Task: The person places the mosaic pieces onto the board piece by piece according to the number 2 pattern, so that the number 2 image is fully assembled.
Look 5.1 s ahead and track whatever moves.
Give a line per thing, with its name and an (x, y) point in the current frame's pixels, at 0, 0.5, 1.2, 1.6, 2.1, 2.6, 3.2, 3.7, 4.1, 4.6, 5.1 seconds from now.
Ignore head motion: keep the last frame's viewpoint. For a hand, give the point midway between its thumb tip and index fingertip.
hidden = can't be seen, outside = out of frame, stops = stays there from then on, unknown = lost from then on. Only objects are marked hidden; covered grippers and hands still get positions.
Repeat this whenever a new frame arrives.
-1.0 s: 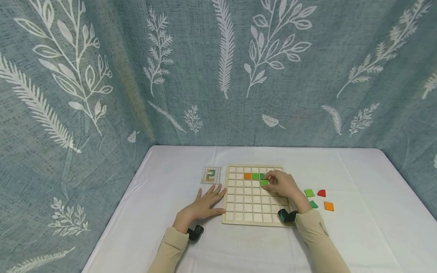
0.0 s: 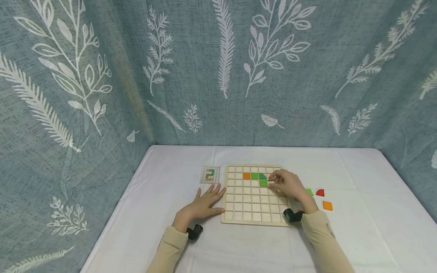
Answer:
right hand: (258, 181) (265, 181) (276, 181) (281, 182) (285, 186) (290, 192) (297, 199) stops

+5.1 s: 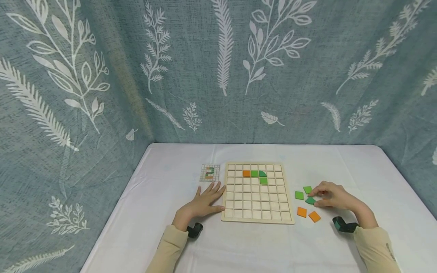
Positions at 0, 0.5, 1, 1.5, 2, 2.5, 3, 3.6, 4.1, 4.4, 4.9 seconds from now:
dark green quarter-circle tile: (310, 201) (310, 199) (304, 197) (296, 194) (289, 193) (283, 192) (278, 190) (270, 189) (265, 188) stops
right hand: (300, 199) (300, 196) (293, 195) (285, 192) (278, 191) (273, 190) (268, 188) (260, 186) (255, 186) stops

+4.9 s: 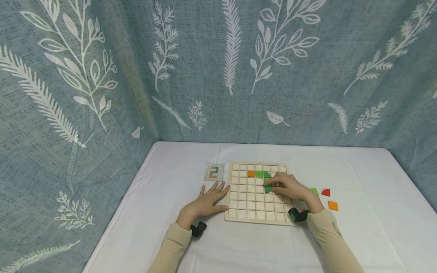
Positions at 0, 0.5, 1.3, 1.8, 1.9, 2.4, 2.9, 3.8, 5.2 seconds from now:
light green square tile: (304, 197) (304, 197) (304, 197) (304, 197) (304, 197) (304, 197) (304, 197) (304, 198) (294, 192)
right hand: (257, 186) (258, 185) (263, 186) (271, 184) (272, 184) (280, 186) (287, 191) (295, 196) (285, 190)

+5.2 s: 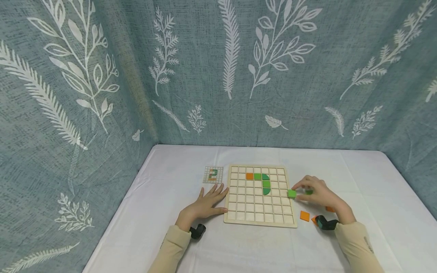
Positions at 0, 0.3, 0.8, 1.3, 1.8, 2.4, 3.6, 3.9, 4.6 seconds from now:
light green square tile: (292, 194) (286, 193) (277, 192) (269, 191) (263, 190) (259, 190) stops
right hand: (283, 193) (277, 192) (269, 190) (261, 189) (255, 188) (251, 189) (251, 189) (254, 188) (262, 188)

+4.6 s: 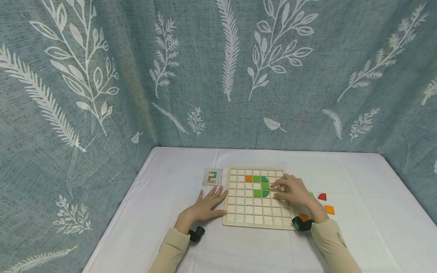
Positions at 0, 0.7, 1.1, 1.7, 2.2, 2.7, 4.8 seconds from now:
red quarter-circle tile: (322, 196) (322, 196) (322, 196) (322, 196) (322, 196) (322, 196) (298, 195)
right hand: (262, 190) (271, 191) (278, 192) (294, 192) (305, 192) (312, 196) (289, 194)

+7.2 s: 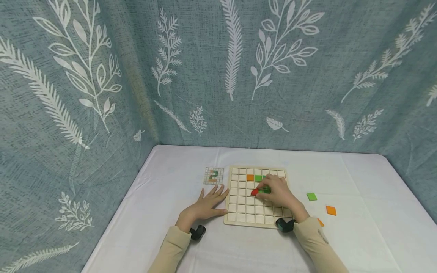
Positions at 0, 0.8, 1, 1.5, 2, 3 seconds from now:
right hand: (247, 191) (243, 192) (242, 192) (242, 192) (244, 191) (261, 186)

